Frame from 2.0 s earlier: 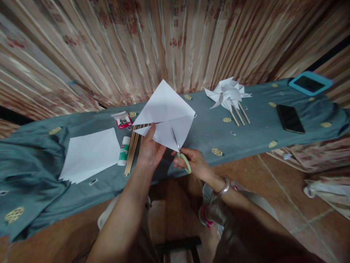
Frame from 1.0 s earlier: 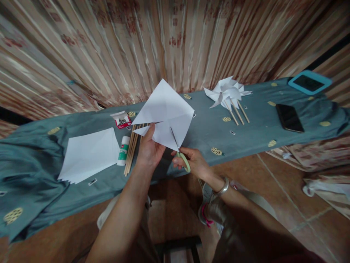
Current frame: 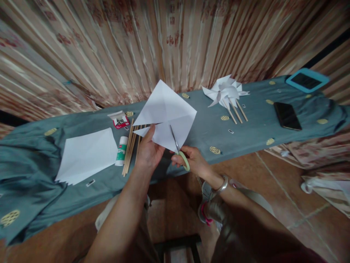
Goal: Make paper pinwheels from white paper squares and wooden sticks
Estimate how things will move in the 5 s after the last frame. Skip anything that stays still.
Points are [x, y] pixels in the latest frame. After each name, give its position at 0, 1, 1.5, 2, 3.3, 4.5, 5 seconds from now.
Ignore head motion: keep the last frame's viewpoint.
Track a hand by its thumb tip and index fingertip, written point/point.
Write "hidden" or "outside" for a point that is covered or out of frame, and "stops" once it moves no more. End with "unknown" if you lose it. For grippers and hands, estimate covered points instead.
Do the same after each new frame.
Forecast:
white paper square with diagonal cuts: [166, 118] [165, 117] [156, 115] [166, 125] [177, 124] [146, 117] [153, 120]
green-handled scissors: [179, 150] [179, 149] [178, 153] [215, 125] [206, 121] [178, 153] [180, 153]
left hand: [154, 125]/[157, 117] [154, 125]/[157, 118] [145, 122]/[148, 113] [154, 128]/[157, 120] [156, 123]/[167, 117] [138, 121]/[140, 112] [144, 123]/[145, 112]
right hand: [169, 159]/[171, 158] [169, 158]/[171, 157] [172, 166]/[172, 162] [203, 131]/[202, 126] [192, 122]/[194, 123] [173, 163]/[171, 163] [174, 163]/[173, 163]

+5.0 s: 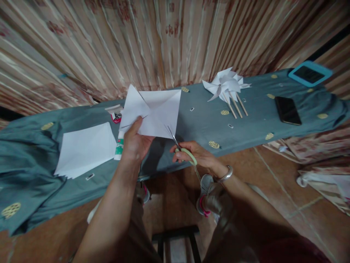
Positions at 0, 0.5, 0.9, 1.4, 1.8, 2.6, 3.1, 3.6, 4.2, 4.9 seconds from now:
white paper square with diagonal cuts: [151, 113] [151, 113] [151, 113] [150, 113] [149, 112] [148, 111] [150, 111] [158, 114] [163, 116] [162, 115]
left hand: [142, 117]/[143, 105] [143, 115]/[144, 106] [142, 116]/[145, 107] [141, 116]/[141, 104] [141, 115]/[139, 104] [141, 114]/[140, 104] [142, 115]/[142, 106] [151, 118]/[149, 107] [156, 120]/[154, 110] [154, 120]/[154, 110]

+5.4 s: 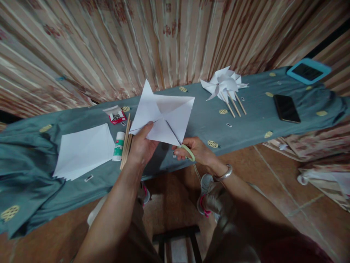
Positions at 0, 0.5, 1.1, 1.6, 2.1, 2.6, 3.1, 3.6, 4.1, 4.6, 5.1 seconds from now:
white paper square with diagonal cuts: [162, 116] [162, 117] [155, 115] [162, 122] [186, 141] [176, 123] [164, 119] [145, 115] [143, 113] [149, 114] [149, 114]
green-handled scissors: [181, 143] [181, 143] [181, 147] [210, 119] [206, 123] [203, 118] [191, 117] [180, 133] [180, 144] stops
left hand: [154, 123]/[155, 112] [155, 123]/[154, 110] [149, 120]/[146, 108] [155, 126]/[154, 113] [176, 139]/[176, 139] [139, 114]/[164, 117] [150, 115]/[157, 111] [130, 115]/[134, 106] [127, 113]/[131, 104] [135, 113]/[140, 106] [136, 113]/[140, 106]
right hand: [172, 154]/[174, 153] [172, 154]/[174, 153] [175, 159]/[176, 155] [210, 116]/[197, 124] [199, 133]/[195, 129] [190, 120]/[191, 122] [178, 119]/[181, 119] [179, 133]/[170, 144] [179, 149]/[170, 157] [180, 146]/[171, 154] [177, 146]/[170, 154]

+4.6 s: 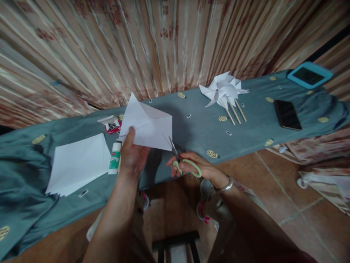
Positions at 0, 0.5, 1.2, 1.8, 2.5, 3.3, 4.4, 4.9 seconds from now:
left hand: [132, 126]/[137, 118] [133, 126]/[137, 118] [133, 127]/[139, 119] [133, 126]/[138, 119] [132, 127]/[136, 119] [131, 127]/[135, 118] [137, 127]/[141, 122] [142, 130]/[146, 124]
right hand: [178, 166]/[169, 169] [176, 166]/[169, 169] [175, 167]/[167, 169] [174, 167]/[168, 169] [173, 169]/[169, 170] [171, 168]/[170, 170] stops

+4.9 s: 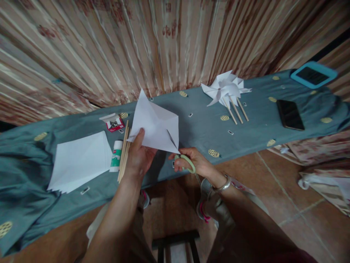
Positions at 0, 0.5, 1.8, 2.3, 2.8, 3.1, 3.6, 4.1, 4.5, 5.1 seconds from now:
white paper square with diagonal cuts: [155, 125] [156, 125] [159, 124] [159, 125] [151, 130] [166, 132] [167, 139] stops
green-handled scissors: [180, 153] [179, 152] [179, 151] [179, 154] [203, 143] [212, 130] [214, 127] stops
left hand: [143, 128]/[148, 122] [144, 128]/[147, 122] [147, 129]/[152, 124] [144, 130]/[150, 124] [136, 129]/[139, 120] [153, 135]/[156, 130] [153, 140]/[141, 128] [166, 159]/[171, 150] [169, 162]/[171, 149] [169, 163]/[169, 153]
right hand: [172, 165]/[171, 164] [171, 163]/[171, 164] [169, 164]/[173, 163] [170, 164]/[174, 168] [193, 152]/[195, 148] [207, 133]/[219, 121] [216, 131]/[220, 124] [214, 132]/[218, 125] [214, 131]/[217, 126] [214, 128]/[216, 127]

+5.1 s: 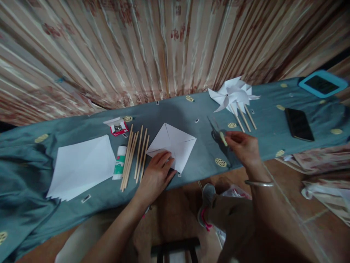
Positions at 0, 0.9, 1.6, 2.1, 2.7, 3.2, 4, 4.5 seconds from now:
green-handled scissors: [220, 134] [197, 158] [188, 162] [191, 162] [216, 136] [212, 134] stops
left hand: [174, 171]/[175, 161] [166, 163]/[169, 161] [166, 163]/[169, 161] [166, 164]/[169, 161] [169, 168]/[171, 160] [170, 170]/[172, 161] [119, 151]/[116, 140] [121, 154]/[120, 145]
right hand: [222, 136]/[223, 135] [201, 160]/[191, 167] [189, 162]/[186, 172] [193, 166]/[189, 170] [218, 140]/[222, 135] [213, 138]/[214, 132] [144, 181]/[139, 179] [151, 186]/[146, 186]

